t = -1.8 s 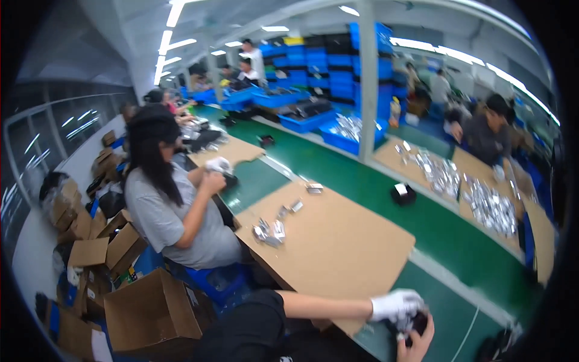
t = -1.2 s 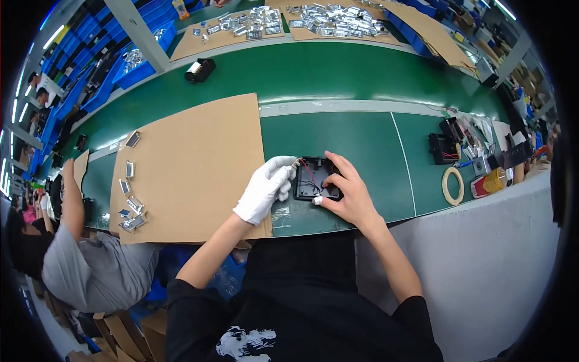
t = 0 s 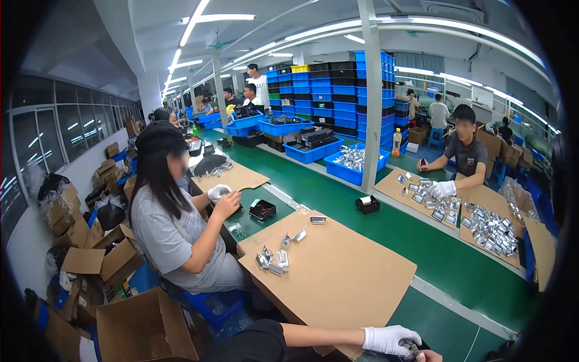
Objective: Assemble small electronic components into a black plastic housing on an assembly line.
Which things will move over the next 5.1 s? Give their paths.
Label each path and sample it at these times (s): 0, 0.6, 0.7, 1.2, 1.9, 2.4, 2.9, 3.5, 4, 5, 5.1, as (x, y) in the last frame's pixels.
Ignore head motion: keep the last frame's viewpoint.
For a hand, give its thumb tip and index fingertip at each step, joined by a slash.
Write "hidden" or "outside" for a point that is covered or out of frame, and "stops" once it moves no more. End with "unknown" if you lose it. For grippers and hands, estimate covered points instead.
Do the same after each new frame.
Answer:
black plastic housing with wired board: (412, 351) (401, 349) (403, 350) (407, 342) (402, 343) (398, 343) (402, 345) (410, 345) (409, 346) stops
silver reflector: (318, 219) (318, 219) (318, 219) (318, 219) (318, 219) (353, 260) (397, 310) (412, 336) (414, 338) (420, 337) (421, 337)
left hand: (409, 350)/(420, 343) (398, 342)/(413, 340) (399, 342)/(414, 336) (397, 353)/(407, 343) (345, 217)/(339, 200) (335, 227)/(331, 222) (375, 326)/(376, 319) (390, 358)/(384, 349) (393, 359)/(387, 349) (383, 355)/(413, 332) (383, 355)/(412, 331)
right hand: (416, 351)/(415, 353) (408, 358)/(404, 354) (408, 358)/(404, 353) (401, 357)/(400, 351) (400, 355)/(400, 350) (398, 357)/(397, 353) (397, 361)/(397, 359) (396, 360)/(399, 354) (396, 359)/(400, 354) (402, 355)/(406, 350) (402, 355)/(406, 350)

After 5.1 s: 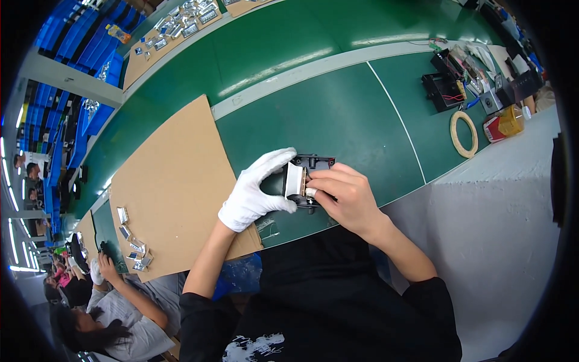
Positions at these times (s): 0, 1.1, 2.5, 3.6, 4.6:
black plastic housing with wired board: (310, 181) (345, 142) (347, 135) (331, 115) (181, 82)
silver reflector: (295, 180) (311, 178) (314, 171) (279, 140) hidden
left hand: (296, 213)/(293, 156) (317, 194)/(318, 147) (325, 170)/(321, 132) (296, 138)/(285, 107) (438, 113)/(441, 102)
right hand: (317, 190)/(312, 185) (342, 168)/(339, 162) (340, 164)/(336, 157) (352, 150)/(350, 139) (329, 182)/(324, 175)

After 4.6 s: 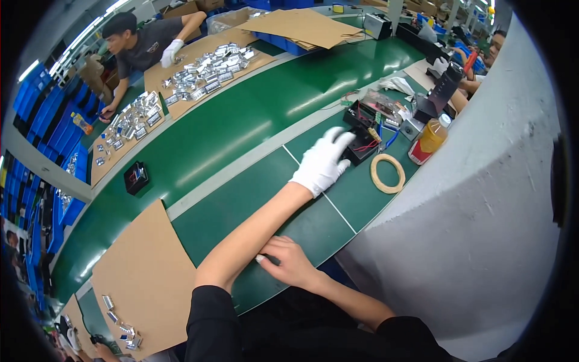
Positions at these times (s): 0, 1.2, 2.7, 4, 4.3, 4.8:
black plastic housing with wired board: (359, 145) (254, 246) (245, 250) (237, 254) (245, 255) (239, 256)
silver reflector: (108, 301) (108, 301) (108, 301) (108, 301) (108, 301) (132, 269)
left hand: (351, 164)/(352, 153) (254, 231)/(254, 230) (254, 255)/(255, 247) (255, 278)/(245, 267) (144, 281)/(122, 267) (137, 280)/(133, 269)
right hand: (264, 256)/(258, 251) (269, 259)/(264, 246) (252, 246)/(245, 240) (267, 263)/(266, 260) (268, 271)/(265, 267) (264, 271)/(256, 270)

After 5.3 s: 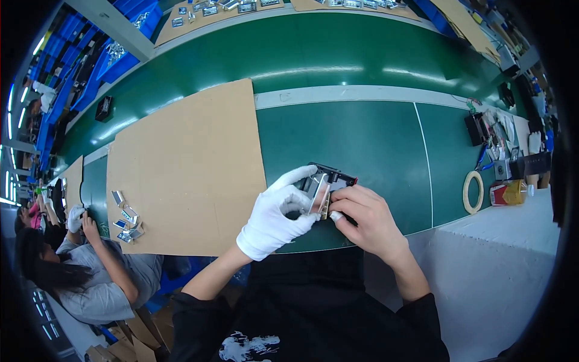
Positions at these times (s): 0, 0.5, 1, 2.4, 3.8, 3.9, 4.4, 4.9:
black plastic housing with wired board: (329, 186) (325, 187) (315, 190) (339, 175) (199, 51) stops
black plastic housing with wired board: (476, 128) (476, 128) (476, 128) (476, 128) (476, 128) (476, 128) (462, 136) (359, 213)
silver reflector: (318, 195) (316, 199) (312, 197) (330, 175) (201, 45) stops
left hand: (313, 216)/(305, 213) (314, 219)/(305, 218) (309, 221)/(317, 169) (324, 177)/(327, 160) (373, 118)/(370, 93) (422, 145)/(432, 122) (442, 133)/(439, 130) (350, 184)/(356, 165)
right hand: (338, 217)/(335, 212) (336, 215)/(333, 211) (333, 209)/(330, 202) (341, 195)/(336, 190) (382, 200)/(387, 186) (378, 201)/(381, 188) (382, 203)/(400, 181) (372, 220)/(390, 186)

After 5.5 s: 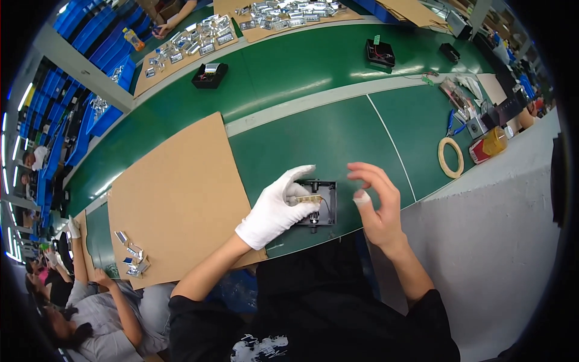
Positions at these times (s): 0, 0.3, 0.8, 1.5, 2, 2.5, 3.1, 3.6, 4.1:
black plastic housing with wired board: (315, 203) (315, 203) (315, 204) (338, 204) (325, 216) (308, 194) (306, 196) (308, 197) (306, 206)
left hand: (311, 207)/(310, 174) (293, 201)/(292, 172) (290, 204)/(289, 177) (331, 209)/(333, 186) (316, 211)/(324, 204) (314, 217)/(309, 202) (321, 218)/(315, 205) (311, 221)/(301, 194) (131, 230)/(129, 229)
right hand: (336, 212)/(338, 194) (319, 225)/(321, 208) (322, 226)/(332, 213) (349, 193)/(342, 192) (343, 190)/(336, 190) (325, 208)/(321, 208) (325, 215)/(320, 212) (325, 213)/(322, 211) (326, 223)/(321, 218)

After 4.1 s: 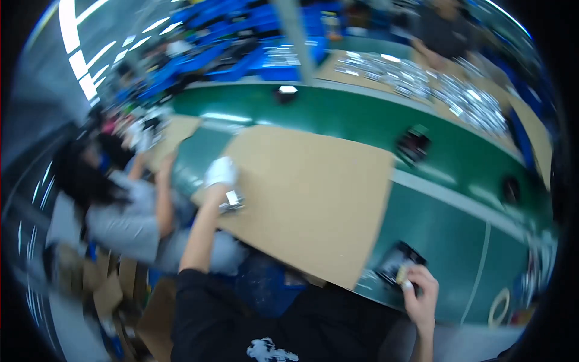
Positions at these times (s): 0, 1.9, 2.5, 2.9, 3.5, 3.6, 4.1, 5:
black plastic housing with wired board: (399, 265) (429, 266) (423, 268) (430, 256) (441, 267) (439, 268) (431, 269) (425, 265)
silver reflector: hidden (426, 263) (424, 265) (426, 250) (438, 261) (437, 262) (429, 263) (421, 258)
left hand: (235, 169)/(232, 166) (408, 286)/(428, 249) (404, 290)/(425, 254) (402, 277)/(421, 243) (412, 279)/(426, 243) (412, 279)/(426, 244) (420, 259)/(426, 243) (417, 254)/(426, 228)
right hand: (403, 288)/(402, 281) (425, 279)/(426, 274) (424, 280)/(426, 273) (419, 276)/(421, 268) (427, 275)/(427, 268) (427, 275)/(427, 268) (425, 273)/(425, 266) (404, 305)/(406, 296)

